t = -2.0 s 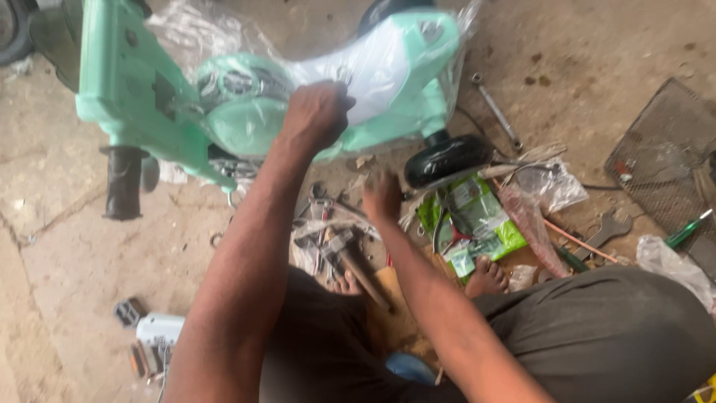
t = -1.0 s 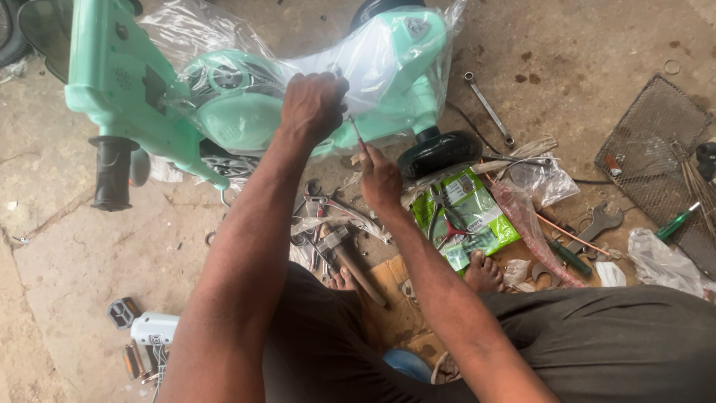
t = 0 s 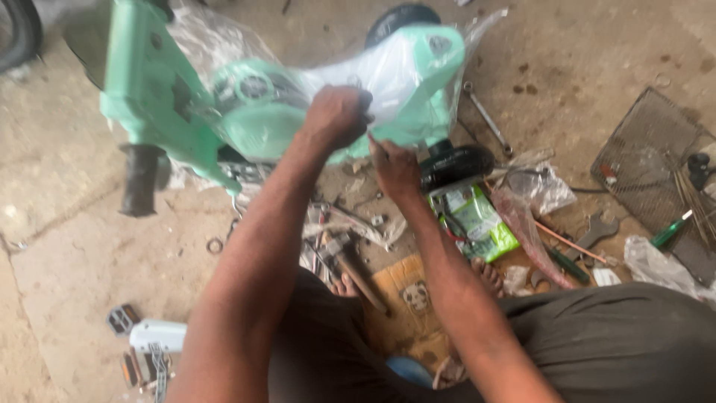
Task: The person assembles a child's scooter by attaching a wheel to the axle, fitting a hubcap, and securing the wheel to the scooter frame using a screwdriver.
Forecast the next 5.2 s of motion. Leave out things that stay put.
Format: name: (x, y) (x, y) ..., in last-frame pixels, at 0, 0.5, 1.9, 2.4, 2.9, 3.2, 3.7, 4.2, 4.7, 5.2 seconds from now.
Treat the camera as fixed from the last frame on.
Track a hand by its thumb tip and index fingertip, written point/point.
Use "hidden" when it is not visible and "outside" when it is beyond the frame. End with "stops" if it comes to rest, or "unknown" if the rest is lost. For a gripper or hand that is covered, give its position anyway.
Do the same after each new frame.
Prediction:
red-handled screwdriver: (381, 153) (372, 161) (384, 161) (381, 169) (395, 178) (394, 155) (378, 148) (376, 137) (377, 145) (379, 138)
left hand: (374, 114)/(365, 111) (369, 121)/(361, 117) (360, 154)/(359, 124) (351, 125)/(358, 126) (359, 131)/(357, 130) (358, 124)/(343, 135) (353, 141)/(355, 145) (358, 152)/(357, 157) (354, 150)/(353, 154) (351, 139)/(349, 145)
right hand: (366, 136)/(371, 148) (359, 153)/(378, 156) (367, 142)/(368, 148) (358, 149)/(358, 147) (371, 146)/(370, 154) (370, 128)/(380, 124) (347, 128)/(359, 122) (346, 144)/(367, 128) (350, 136)/(368, 123) (363, 118)/(375, 118)

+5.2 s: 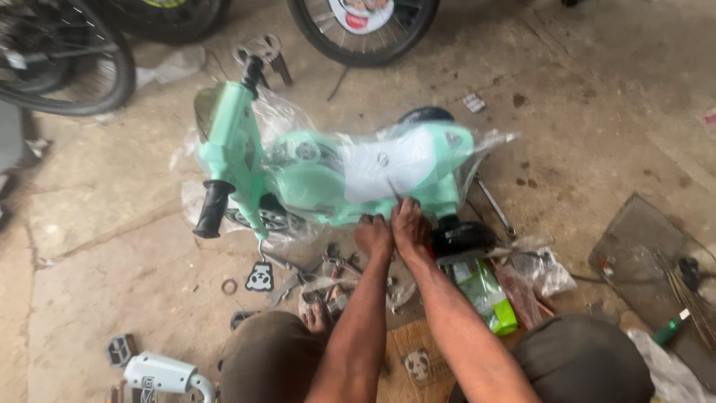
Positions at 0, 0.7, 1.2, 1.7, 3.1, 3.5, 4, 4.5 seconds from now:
red-handled screwdriver: (403, 209) (399, 248) (396, 254) (396, 251) (401, 264) (401, 250) (397, 250) (392, 252)
mint green child's scooter: (336, 174) (331, 176) (331, 177) (330, 179) (331, 179) (330, 175) (324, 173) (321, 172)
left hand: (376, 208)/(374, 213) (378, 202)/(378, 208) (376, 204)/(381, 208) (382, 207)/(384, 201) (385, 203)/(390, 203) (387, 202)/(388, 197) (381, 198)/(384, 192) (377, 194)/(380, 190)
right hand: (392, 192)/(401, 193) (386, 234)/(388, 238) (385, 225)/(380, 221) (384, 221)/(376, 219) (395, 229)/(381, 238) (386, 249)/(386, 242) (393, 249)/(399, 237) (399, 246)/(388, 243)

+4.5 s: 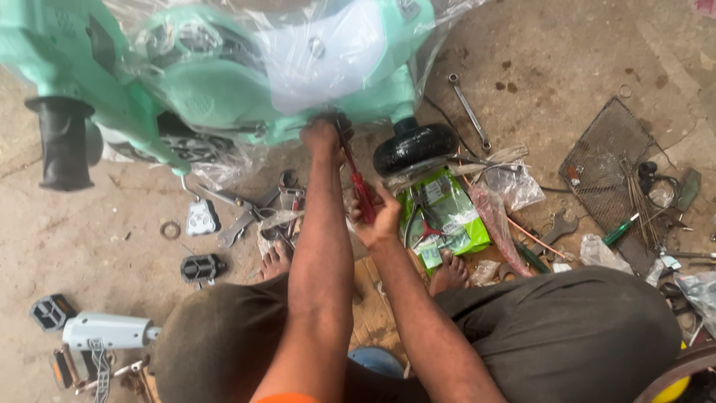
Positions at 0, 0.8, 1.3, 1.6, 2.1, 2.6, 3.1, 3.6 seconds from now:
red-handled screwdriver: (356, 177) (350, 170) (350, 163) (357, 165) (345, 164) (346, 173) (352, 174) (357, 196)
mint green child's scooter: (255, 74) (240, 73) (238, 65) (238, 73) (242, 73) (244, 75) stops
left hand: (333, 104)/(336, 98) (308, 91)/(311, 26) (305, 90)/(309, 17) (303, 92)/(312, 20) (327, 97)/(311, 22) (318, 117)/(313, 113) (327, 100)/(329, 98) (322, 113)/(328, 107)
right hand: (365, 170)/(351, 166) (355, 166)/(350, 175) (349, 175)/(350, 174) (365, 176)/(356, 170) (348, 177)/(347, 176) (347, 166)/(336, 169) (346, 192)/(347, 176) (357, 166)/(357, 151)

